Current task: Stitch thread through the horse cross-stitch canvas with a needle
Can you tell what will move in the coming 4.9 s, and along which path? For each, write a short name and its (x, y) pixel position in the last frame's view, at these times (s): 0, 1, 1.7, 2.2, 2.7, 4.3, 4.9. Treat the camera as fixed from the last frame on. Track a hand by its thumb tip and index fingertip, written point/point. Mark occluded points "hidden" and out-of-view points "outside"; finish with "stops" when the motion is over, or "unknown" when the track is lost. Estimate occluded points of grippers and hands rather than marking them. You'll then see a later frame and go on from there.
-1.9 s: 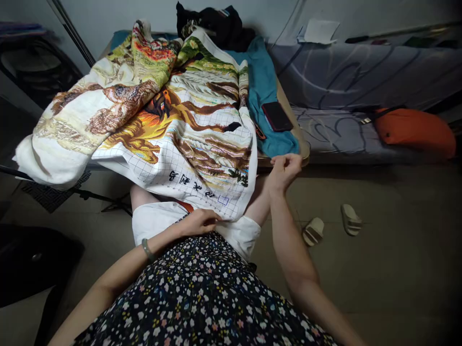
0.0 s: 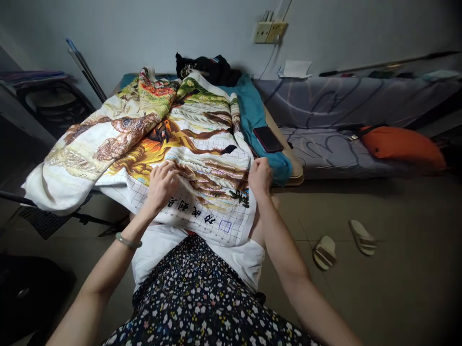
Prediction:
horse cross-stitch canvas: (170, 146) (160, 143) (166, 143) (164, 144) (166, 139) (172, 141) (174, 142)
left hand: (177, 180)/(178, 172) (187, 158)/(188, 154) (152, 138)/(149, 127) unknown
right hand: (255, 164)/(252, 165) (213, 147)/(209, 150) (255, 145)/(254, 142) (232, 129)/(228, 132) (222, 135)/(220, 138) stops

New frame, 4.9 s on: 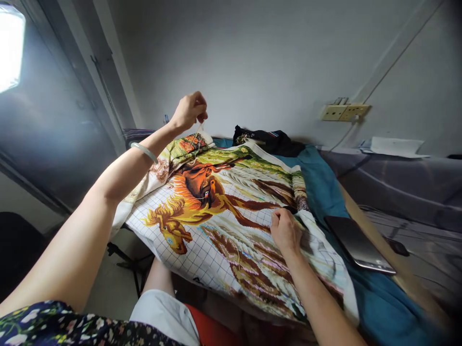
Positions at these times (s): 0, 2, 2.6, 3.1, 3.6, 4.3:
horse cross-stitch canvas: (213, 207) (200, 208) stops
yellow embroidery thread: (201, 127) (264, 161) (222, 202) (203, 198) (268, 276) (239, 288)
left hand: (200, 104)/(206, 108) (208, 168)/(205, 173) (207, 208)/(212, 209) (94, 195)/(91, 191) (216, 284)/(211, 289) (194, 285)/(190, 292)
right hand: (275, 216)/(273, 216) (308, 151)/(319, 159) (235, 187)/(248, 196) (351, 197)/(373, 211) (321, 235)/(327, 248) (248, 298)/(249, 307)

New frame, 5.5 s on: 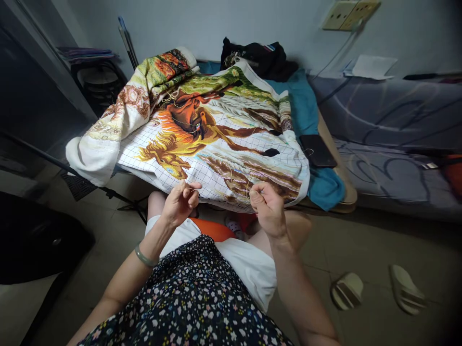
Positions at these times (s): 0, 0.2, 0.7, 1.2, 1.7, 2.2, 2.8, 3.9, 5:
yellow embroidery thread: (235, 185) (235, 184) (235, 184) (218, 200) (217, 203) (218, 207) (215, 203) (221, 210) (215, 206)
left hand: (185, 178)/(188, 196) (201, 187)/(198, 182) (192, 185)/(196, 196) (212, 194)/(213, 202) (210, 195)/(211, 205) (211, 196)/(211, 204) (211, 196)/(212, 206) (213, 199)/(214, 209) (215, 198)/(211, 199)
right hand: (251, 190)/(251, 194) (249, 192)/(249, 196) (248, 190)/(248, 194) (222, 198)/(221, 204) (218, 199)/(215, 202) (216, 199)/(212, 205) (217, 199)/(212, 204) (216, 204)/(218, 204) (217, 198)/(216, 203)

